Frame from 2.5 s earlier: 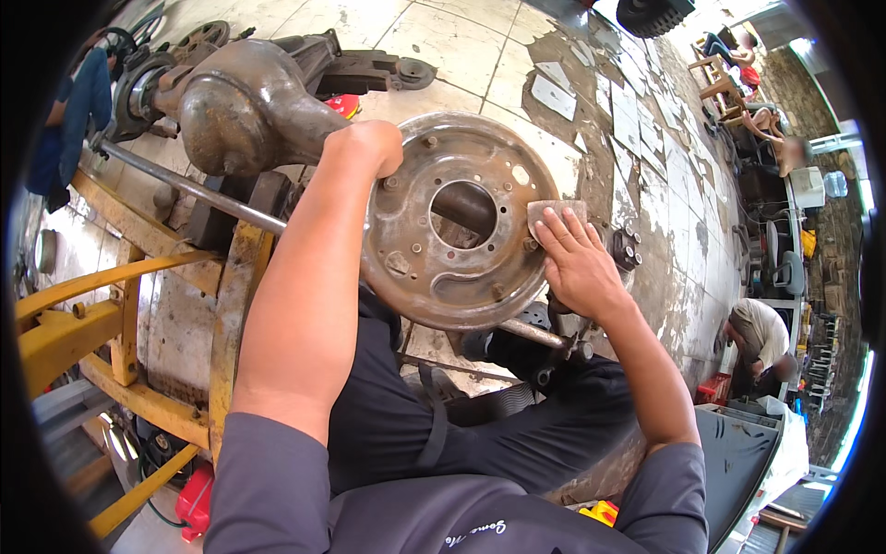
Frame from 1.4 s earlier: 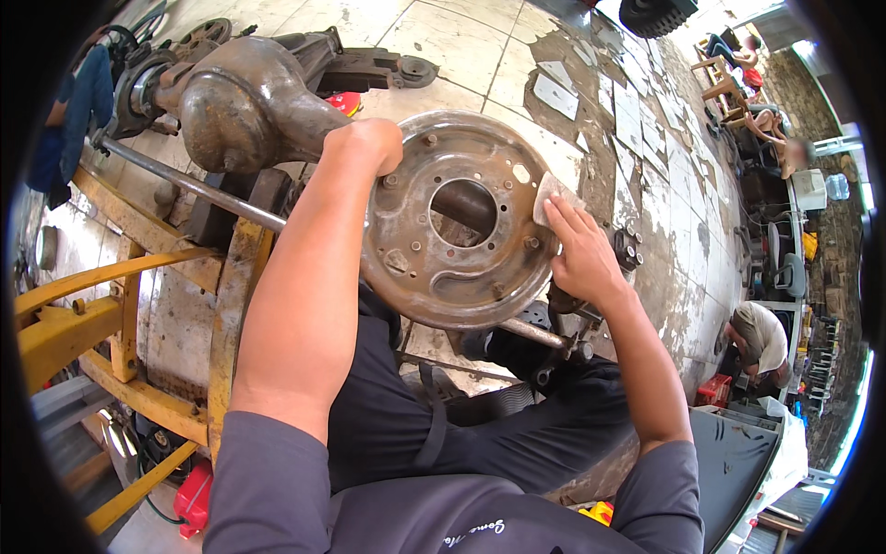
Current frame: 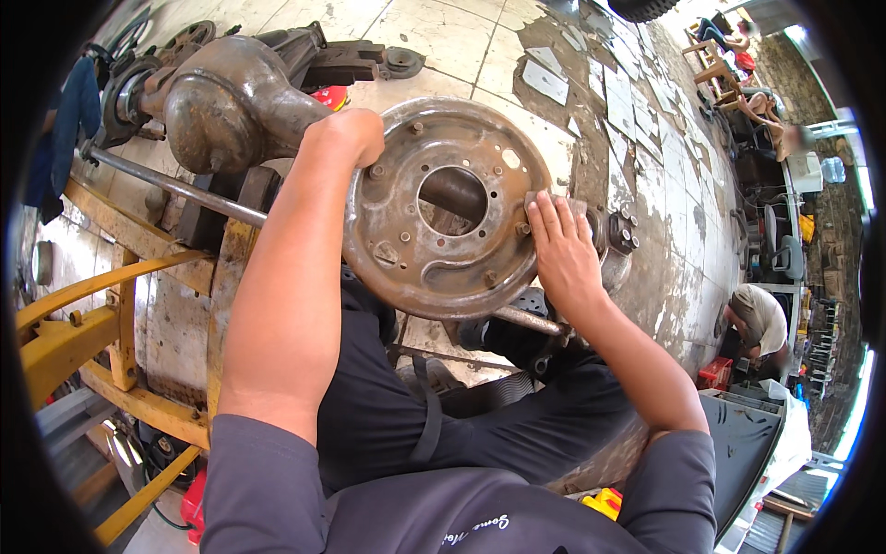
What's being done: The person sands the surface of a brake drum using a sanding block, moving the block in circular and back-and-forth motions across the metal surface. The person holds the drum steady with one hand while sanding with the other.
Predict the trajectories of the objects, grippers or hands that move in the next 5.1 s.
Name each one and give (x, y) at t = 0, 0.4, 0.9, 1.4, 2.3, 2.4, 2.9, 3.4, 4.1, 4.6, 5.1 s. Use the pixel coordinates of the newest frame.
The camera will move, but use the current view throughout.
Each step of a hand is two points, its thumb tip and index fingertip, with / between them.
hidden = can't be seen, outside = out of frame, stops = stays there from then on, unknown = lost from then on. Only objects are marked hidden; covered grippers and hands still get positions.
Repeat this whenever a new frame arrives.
gray-brown sanding pad: (556, 211) (557, 208) (555, 209) (552, 210) (550, 220) (547, 223) (550, 208) (548, 234) (545, 232) (547, 207) (547, 213)
left hand: (352, 152)/(359, 150) (352, 153)/(361, 150) (351, 152)/(360, 151) (349, 151)/(359, 150) (374, 144)/(350, 151) (365, 146)/(352, 151) (349, 151)/(358, 149) (375, 145)/(351, 153) stops

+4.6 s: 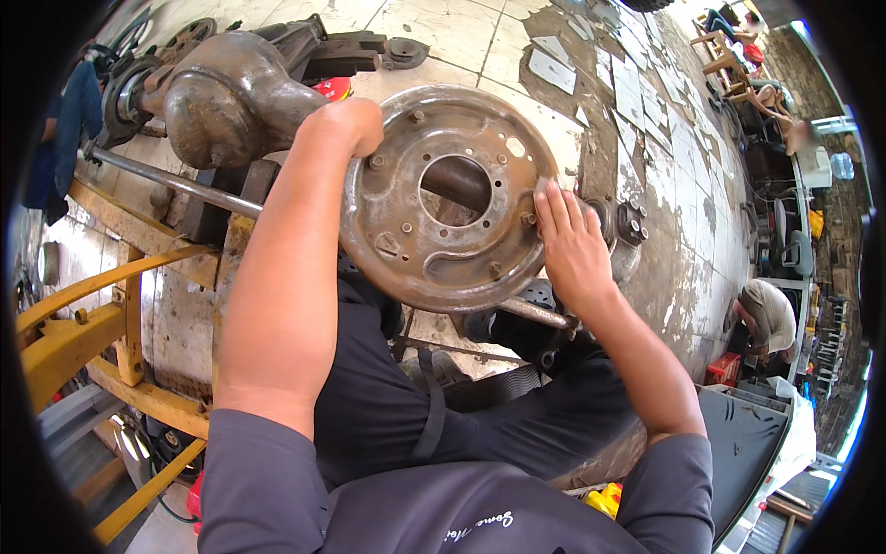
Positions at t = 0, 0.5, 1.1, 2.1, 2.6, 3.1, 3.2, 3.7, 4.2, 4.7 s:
gray-brown sanding pad: (554, 197) (554, 203) (552, 192) (553, 215) (549, 209) (552, 216) (552, 213) (545, 190) (548, 202) (548, 203)
left hand: (378, 136)/(353, 143) (376, 136)/(352, 142) (378, 137)/(352, 144) (375, 135)/(350, 145) (376, 134)/(350, 142) (350, 143)/(359, 143) (349, 144)/(358, 143) (349, 142)/(358, 141) (371, 137)/(357, 142) (350, 144)/(359, 143)
right hand: (555, 242)/(546, 198) (556, 251)/(544, 204) (552, 237)/(544, 192) (563, 263)/(546, 217) (554, 258)/(543, 208) (553, 264)/(546, 214) (553, 261)/(545, 211) (552, 256)/(538, 188) (562, 278)/(543, 199) (560, 244)/(545, 200)

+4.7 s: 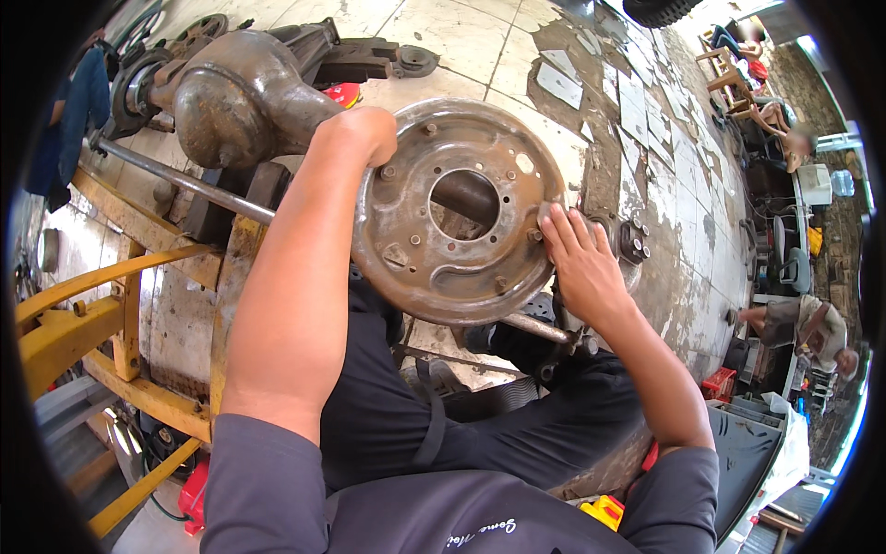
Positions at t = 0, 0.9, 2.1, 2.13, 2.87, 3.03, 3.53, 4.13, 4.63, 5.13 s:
round rusty brake drum plate: (461, 209) (459, 208) (460, 215) (458, 213) (444, 207) (444, 206) (443, 208) (444, 208) (451, 209) (455, 211)
gray-brown sanding pad: (554, 219) (552, 211) (556, 225) (554, 229) (545, 225) (546, 238) (542, 246) (522, 277) (527, 282) (533, 281)
left hand: (361, 152)/(369, 151) (389, 147)/(364, 147) (360, 155)/(370, 155) (360, 154)/(369, 154) (375, 148)/(360, 136) (375, 143)/(357, 141) (376, 143)/(355, 140) (376, 142)/(355, 138) (381, 142)/(360, 139) (380, 145)/(366, 145)
right hand: (564, 259)/(551, 216) (555, 251)/(544, 211) (557, 269)/(551, 227) (556, 271)/(550, 228) (541, 266)/(543, 223) (537, 274)/(540, 231) (533, 282)/(542, 239) (521, 301)/(526, 258) (532, 304)/(528, 259) (542, 310)/(530, 266)

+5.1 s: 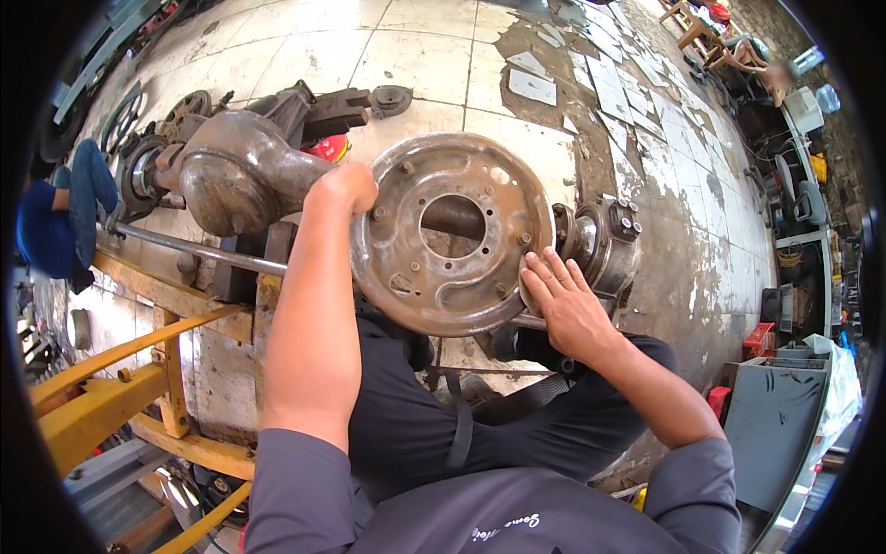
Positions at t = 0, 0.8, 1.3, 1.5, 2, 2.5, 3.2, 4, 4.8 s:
gray-brown sanding pad: (534, 281) (533, 290) (530, 284) (536, 278) (544, 273) (550, 264) (544, 229) (545, 218) (543, 237)
right hand: (548, 306)/(528, 268) (544, 315)/(528, 273) (550, 317)/(528, 269) (555, 315)/(534, 263) (550, 316)/(526, 266) (550, 308)/(532, 259) (545, 269)/(538, 226) (556, 260)/(545, 213) (556, 283)/(546, 226)

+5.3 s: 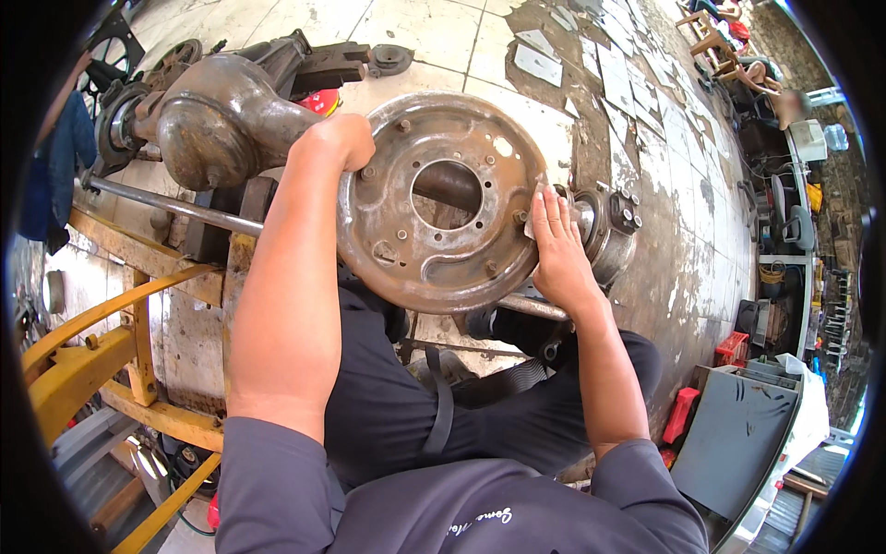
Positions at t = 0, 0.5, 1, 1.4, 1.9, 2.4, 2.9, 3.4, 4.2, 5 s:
gray-brown sanding pad: (537, 211) (541, 210) (537, 229) (537, 218) (539, 233) (541, 219) (546, 206) (546, 205) (545, 225) (543, 230)
left hand: (345, 154)/(353, 154) (350, 153)/(352, 155) (362, 145)/(341, 156) (348, 160)/(338, 156) (341, 156)/(343, 160) (345, 155)/(348, 159) (357, 150)/(340, 154) (346, 156)/(351, 157) stops
right hand: (548, 259)/(541, 200) (551, 265)/(543, 200) (544, 272)/(538, 214) (542, 265)/(537, 213) (540, 272)/(537, 221) (541, 263)/(541, 213) (549, 242)/(548, 191) (552, 248)/(550, 193) (549, 272)/(548, 214) (545, 274)/(542, 220)

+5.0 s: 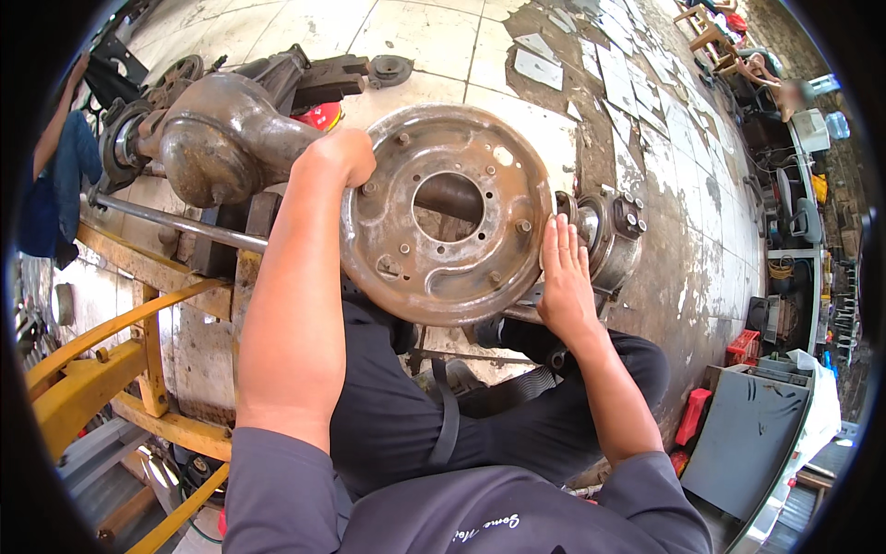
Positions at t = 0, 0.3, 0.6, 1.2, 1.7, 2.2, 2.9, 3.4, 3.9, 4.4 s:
gray-brown sanding pad: (550, 240) (548, 247) (555, 259) (540, 287) (540, 287) (550, 274) (520, 313) (536, 298) (552, 257) (547, 278)
left hand: (347, 171)/(354, 170) (349, 169)/(356, 168) (348, 171)/(357, 168) (369, 158)/(350, 167) (367, 158)/(347, 167) (368, 159)/(348, 168) (358, 163)/(356, 168) (351, 167)/(360, 167) stops
right hand: (552, 284)/(548, 230) (550, 289)/(543, 237) (546, 301)/(537, 249) (535, 324)/(521, 276) (532, 332)/(515, 286) (538, 327)/(529, 274) (522, 352)/(500, 307) (537, 338)/(517, 286) (555, 300)/(534, 252) (548, 315)/(525, 267)

